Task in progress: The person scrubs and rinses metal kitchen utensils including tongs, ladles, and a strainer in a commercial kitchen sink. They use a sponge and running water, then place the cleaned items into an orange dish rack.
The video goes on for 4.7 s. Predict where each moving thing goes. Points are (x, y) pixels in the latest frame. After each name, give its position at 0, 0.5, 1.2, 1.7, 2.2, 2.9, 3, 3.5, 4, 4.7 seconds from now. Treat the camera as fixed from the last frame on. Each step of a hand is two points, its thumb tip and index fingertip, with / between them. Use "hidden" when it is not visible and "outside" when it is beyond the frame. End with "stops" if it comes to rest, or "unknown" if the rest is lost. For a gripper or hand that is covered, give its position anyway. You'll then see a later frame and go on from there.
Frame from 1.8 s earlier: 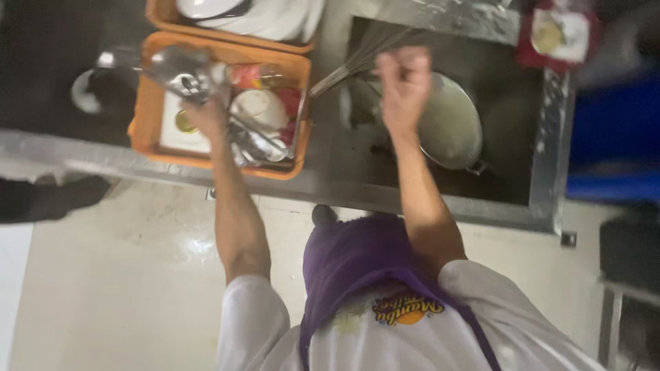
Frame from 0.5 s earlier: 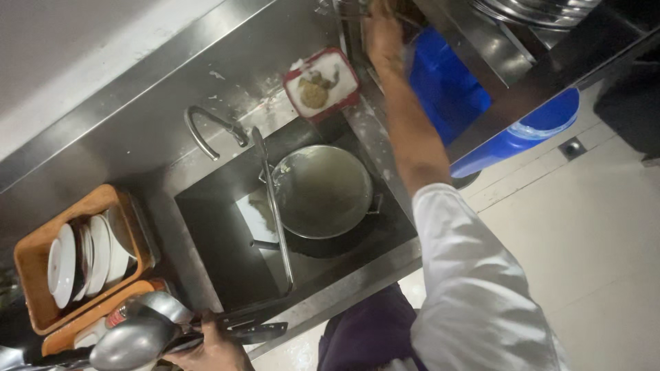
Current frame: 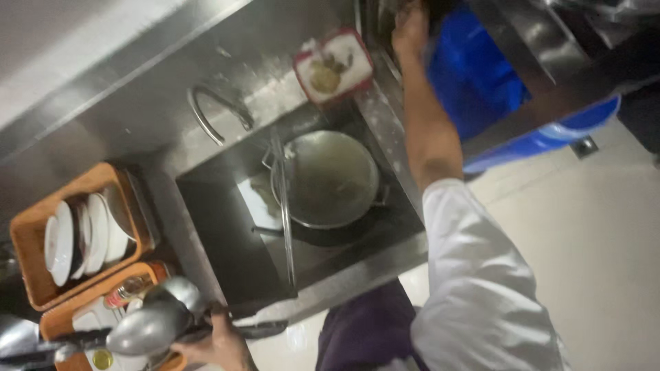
bunch of metal ladles and spoons: (155, 326) (178, 307) (179, 272) (183, 220) (256, 203) (267, 202) (227, 204) (111, 286) (120, 273) (142, 235)
long metal tongs: (285, 211) (285, 211) (285, 211) (264, 243) (255, 303) outside outside (234, 265) (233, 251) (236, 264)
left hand: (216, 303)/(179, 311) (233, 290)/(198, 296) (233, 266)/(192, 269) (237, 232)/(209, 222) (289, 226)/(262, 208) (294, 234)/(270, 226) (263, 229)/(243, 223) (139, 267)/(142, 263) (143, 256)/(147, 253) (158, 223)/(163, 225)

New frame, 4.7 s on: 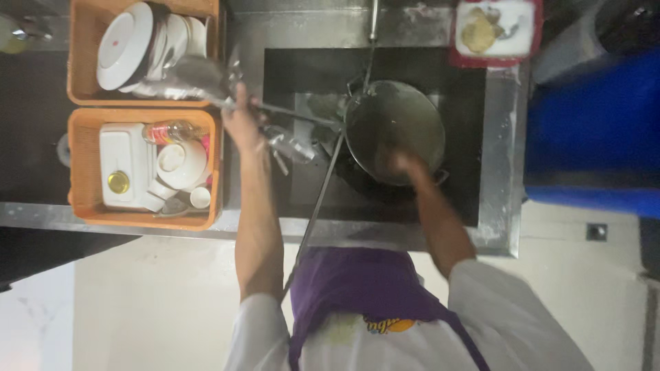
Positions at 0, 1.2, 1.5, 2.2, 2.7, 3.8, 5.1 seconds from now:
bunch of metal ladles and spoons: (219, 88) (288, 49) (280, 50) (306, 37) (307, 39) (202, 20) (287, 37)
long metal tongs: (330, 167) hidden hidden hidden (355, 117) (303, 56) (350, 95)
left hand: (240, 85)/(240, 90) (322, 40)/(305, 52) (307, 45)/(293, 50) (333, 25)/(316, 36) (334, 21)/(316, 33) (245, 7)/(241, 13) (320, 38)/(312, 40)
right hand: (391, 126)/(387, 126) (380, 43)/(375, 44) (352, 44)/(355, 22) (390, 79)/(385, 81) (394, 63)/(385, 68) (349, 36)/(350, 32) (364, 79)/(363, 77)

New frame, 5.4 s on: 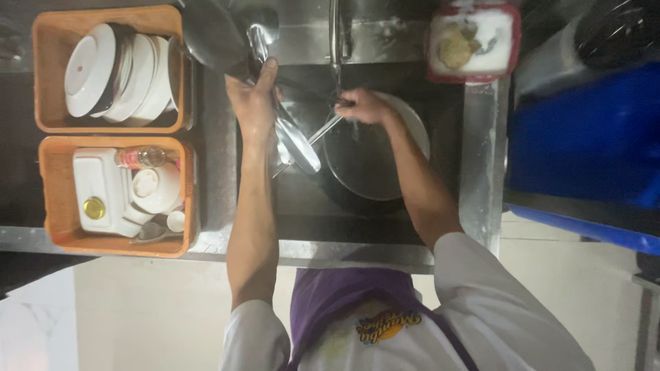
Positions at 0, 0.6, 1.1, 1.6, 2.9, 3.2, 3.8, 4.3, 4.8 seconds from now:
bunch of metal ladles and spoons: (239, 49) (256, 42) (184, 88) (253, 109) (206, 130) (344, 297) outside outside outside
long metal tongs: (324, 126) (325, 117) (291, 136) (306, 159) (332, 220) (425, 250) outside outside outside
left hand: (275, 65)/(256, 53) (290, 57)/(275, 50) (235, 87)/(224, 86) (280, 132)/(269, 115) (256, 129)/(210, 104) (346, 192)/(318, 182) outside outside outside
right hand: (337, 108)/(338, 103) (339, 72)/(339, 83) (323, 41)/(323, 44) (330, 118)/(318, 148) (344, 252)/(364, 251) (393, 278)/(402, 274) outside outside outside

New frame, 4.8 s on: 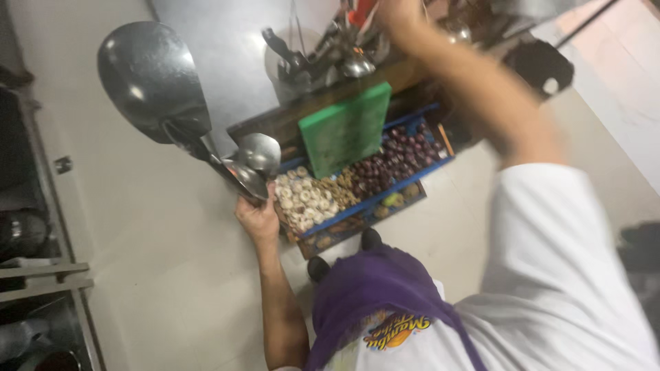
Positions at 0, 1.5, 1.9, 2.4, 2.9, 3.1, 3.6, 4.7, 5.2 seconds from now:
bunch of metal ladles and spoons: (201, 139) (451, 108) (483, 73) (500, 62) (537, 63) (528, 66) outside (395, 26) (384, 20)
long metal tongs: (351, 26) (386, 11) (386, 11) (386, 11) (386, 11) (386, 11) (386, 11) (386, 11) hidden
left hand: (268, 182)/(255, 177) (396, 168)/(384, 149) (425, 187)/(416, 186) (421, 192)/(417, 191) (397, 163)/(416, 174) (398, 157)/(417, 182) (379, 146)/(388, 150) (350, 188)/(349, 183) (377, 80)/(372, 71)
right hand: (366, 38)/(365, 28) (397, 135)/(390, 133) (443, 137)/(419, 121) (466, 102)/(451, 82) (472, 99)/(470, 75) (466, 107)/(462, 79) (478, 28)/(494, 9) (380, 36)/(393, 19) (398, 101)/(392, 94)

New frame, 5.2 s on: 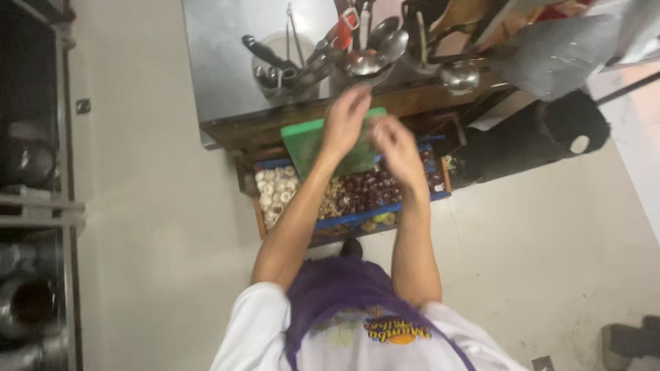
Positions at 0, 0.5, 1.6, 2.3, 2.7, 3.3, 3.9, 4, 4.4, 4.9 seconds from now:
left hand: (361, 106)/(361, 95) (317, 263)/(320, 261) outside outside outside outside outside outside outside outside
right hand: (377, 134)/(375, 124) (354, 296)/(361, 290) outside outside outside outside outside outside outside outside

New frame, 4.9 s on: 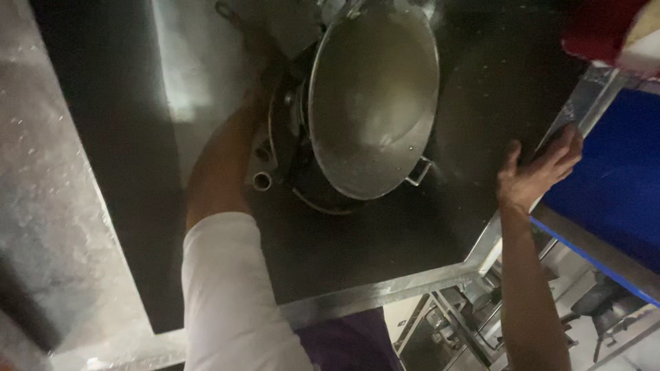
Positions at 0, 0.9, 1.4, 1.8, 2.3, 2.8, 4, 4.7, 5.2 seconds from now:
left hand: (289, 71)/(283, 65) (293, 88)/(291, 85) (206, 34)/(207, 28) outside/(382, 2) outside outside outside outside outside
right hand: (512, 147)/(569, 136) (503, 139)/(557, 132) outside outside outside outside outside outside outside

